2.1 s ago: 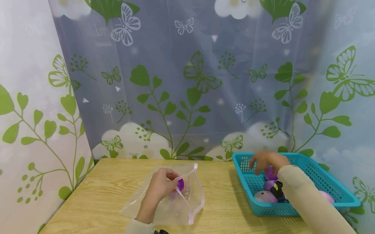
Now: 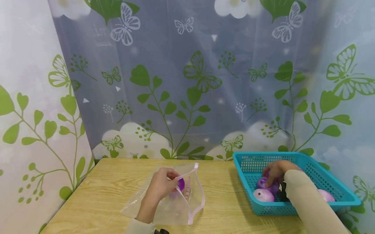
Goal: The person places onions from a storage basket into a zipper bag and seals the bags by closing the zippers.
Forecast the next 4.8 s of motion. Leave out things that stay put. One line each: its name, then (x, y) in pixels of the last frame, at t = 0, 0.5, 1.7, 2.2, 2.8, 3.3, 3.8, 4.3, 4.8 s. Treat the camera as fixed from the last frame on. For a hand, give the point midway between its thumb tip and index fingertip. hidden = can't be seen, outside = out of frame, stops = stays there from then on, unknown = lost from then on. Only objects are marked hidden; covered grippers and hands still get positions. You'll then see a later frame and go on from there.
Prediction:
purple and white onion: (266, 185) (264, 183) (246, 164) (229, 171) (212, 180) (208, 181) (202, 184) (191, 192) (184, 190)
right hand: (261, 178) (257, 177) (240, 161) (224, 167) (208, 176) (205, 176) (199, 179) (193, 182) (191, 185)

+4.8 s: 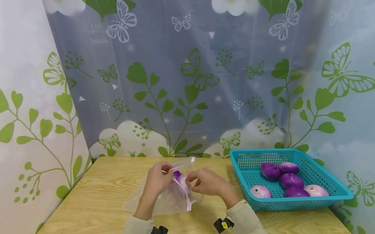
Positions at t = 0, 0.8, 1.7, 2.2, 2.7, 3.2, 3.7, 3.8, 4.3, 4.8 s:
purple and white onion: (182, 187) (175, 196) stops
right hand: (189, 182) (195, 176) (240, 170) (249, 172) (251, 172) (252, 173) (253, 179) (253, 180) (255, 184) (251, 183)

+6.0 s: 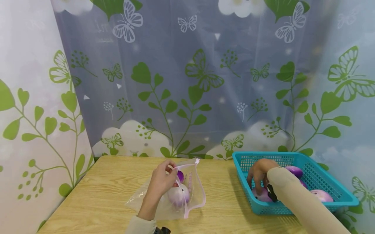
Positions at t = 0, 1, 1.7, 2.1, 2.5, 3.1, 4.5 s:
pale lilac onion: (262, 194) (262, 193) (259, 183) (256, 171) (241, 165) (219, 170) (196, 184)
right hand: (251, 188) (251, 186) (252, 174) (248, 163) (234, 158) (213, 164) (193, 177)

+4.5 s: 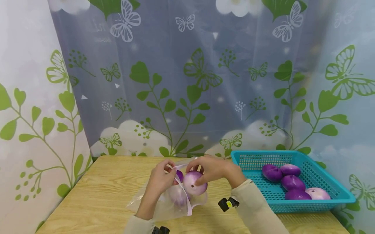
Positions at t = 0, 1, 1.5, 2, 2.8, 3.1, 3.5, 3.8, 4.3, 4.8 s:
pale lilac onion: (195, 183) (189, 190) (184, 194) (182, 195) (188, 193) stops
right hand: (191, 176) (186, 182) (185, 185) (185, 186) (195, 179) (202, 173) (215, 159) (224, 158) (234, 161) (244, 167)

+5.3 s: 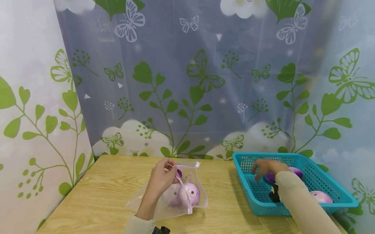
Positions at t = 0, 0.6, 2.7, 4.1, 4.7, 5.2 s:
dark purple onion: (271, 176) (271, 176) (271, 174) (263, 166) (240, 157) (215, 166)
right hand: (251, 174) (253, 174) (261, 171) (252, 160) (231, 154) (206, 164)

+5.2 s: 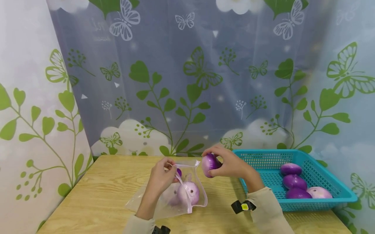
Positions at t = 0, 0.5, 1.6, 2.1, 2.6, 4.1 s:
dark purple onion: (211, 165) (198, 173) (193, 176) (190, 172) (187, 172) (181, 174)
right hand: (205, 162) (194, 171) (189, 174) (189, 169) (188, 171) (206, 166)

